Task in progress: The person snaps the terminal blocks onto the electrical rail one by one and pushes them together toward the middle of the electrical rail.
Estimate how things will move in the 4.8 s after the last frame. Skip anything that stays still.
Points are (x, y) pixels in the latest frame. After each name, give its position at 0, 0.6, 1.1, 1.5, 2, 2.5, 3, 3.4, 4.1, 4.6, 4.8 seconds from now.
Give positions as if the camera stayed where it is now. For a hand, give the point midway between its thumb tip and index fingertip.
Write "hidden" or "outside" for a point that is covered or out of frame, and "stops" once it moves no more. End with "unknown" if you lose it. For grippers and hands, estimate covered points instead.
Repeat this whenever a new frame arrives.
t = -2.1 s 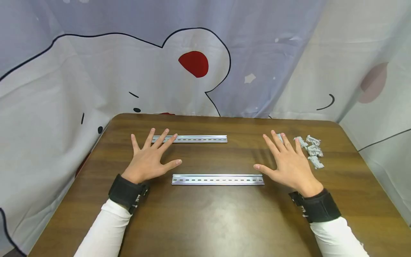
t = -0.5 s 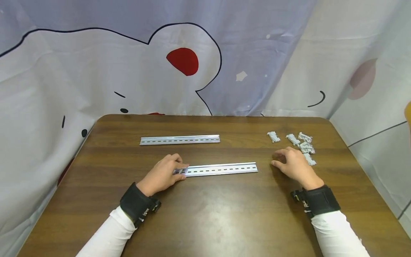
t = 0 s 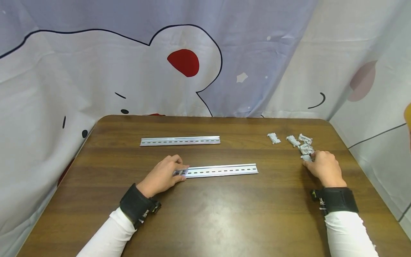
gray terminal block: (306, 158) (302, 160) (274, 162) (257, 168) (253, 167) (253, 168) (245, 168) (213, 170) (205, 170) stops
right hand: (303, 158) (300, 160) (273, 161) (255, 166) (255, 165) (252, 166) (242, 164) (210, 165) (211, 160) (256, 155) (271, 153)

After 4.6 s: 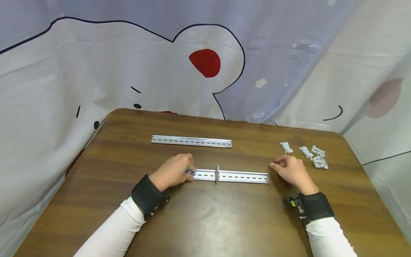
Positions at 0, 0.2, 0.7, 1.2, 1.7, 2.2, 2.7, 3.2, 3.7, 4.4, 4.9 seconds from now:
gray terminal block: (286, 147) (286, 147) (282, 148) (279, 168) (270, 177) (266, 175) (265, 175) (266, 175) (255, 175) (230, 173) (220, 173)
right hand: (269, 162) (284, 162) (281, 149) (275, 165) (265, 173) (263, 170) (264, 170) (262, 171) (254, 172) (229, 170) (219, 169)

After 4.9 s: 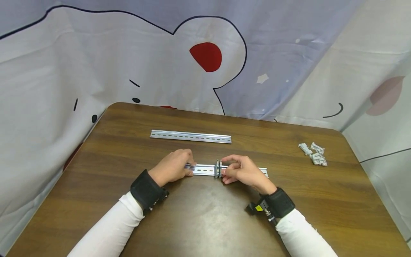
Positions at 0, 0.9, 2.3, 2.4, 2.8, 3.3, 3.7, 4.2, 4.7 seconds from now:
gray terminal block: (305, 149) (305, 149) (293, 156) (291, 158) (281, 170) (270, 172) (266, 170) stops
right hand: (219, 166) (234, 160) (289, 156) (287, 157) (278, 166) (265, 168) (265, 166) (265, 165) (259, 164)

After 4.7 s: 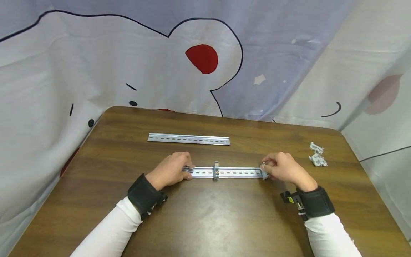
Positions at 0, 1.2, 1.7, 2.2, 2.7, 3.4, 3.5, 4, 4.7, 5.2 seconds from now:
gray terminal block: (264, 171) (242, 172) (223, 171) (220, 171) stops
gray terminal block: (320, 163) (320, 163) (320, 163) (320, 163) (320, 163) (319, 162) (319, 161) (319, 161) (314, 162) (293, 167)
gray terminal block: (317, 158) (317, 158) (317, 158) (317, 158) (317, 158) (317, 158) (317, 158) (319, 157) (316, 159) (295, 165)
right hand: (258, 165) (240, 169) (221, 169) (217, 169) (237, 161) (303, 171) (309, 166) (313, 165) (312, 160) (289, 162)

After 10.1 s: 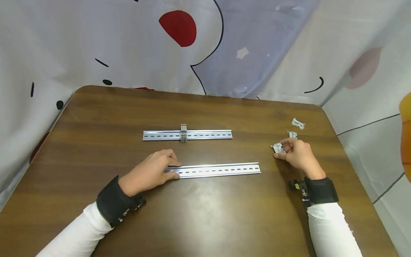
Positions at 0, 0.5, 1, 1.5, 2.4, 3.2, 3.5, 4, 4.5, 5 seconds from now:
gray terminal block: (278, 148) (267, 163) (257, 166) (257, 166) (215, 169) (209, 170) stops
gray terminal block: (293, 135) (293, 135) (293, 135) (293, 135) (293, 135) (293, 135) (293, 135) (293, 135) (287, 135) (280, 141)
right hand: (275, 150) (264, 160) (256, 161) (253, 162) (214, 165) (225, 154) (251, 152) (288, 148) (284, 137) (278, 144)

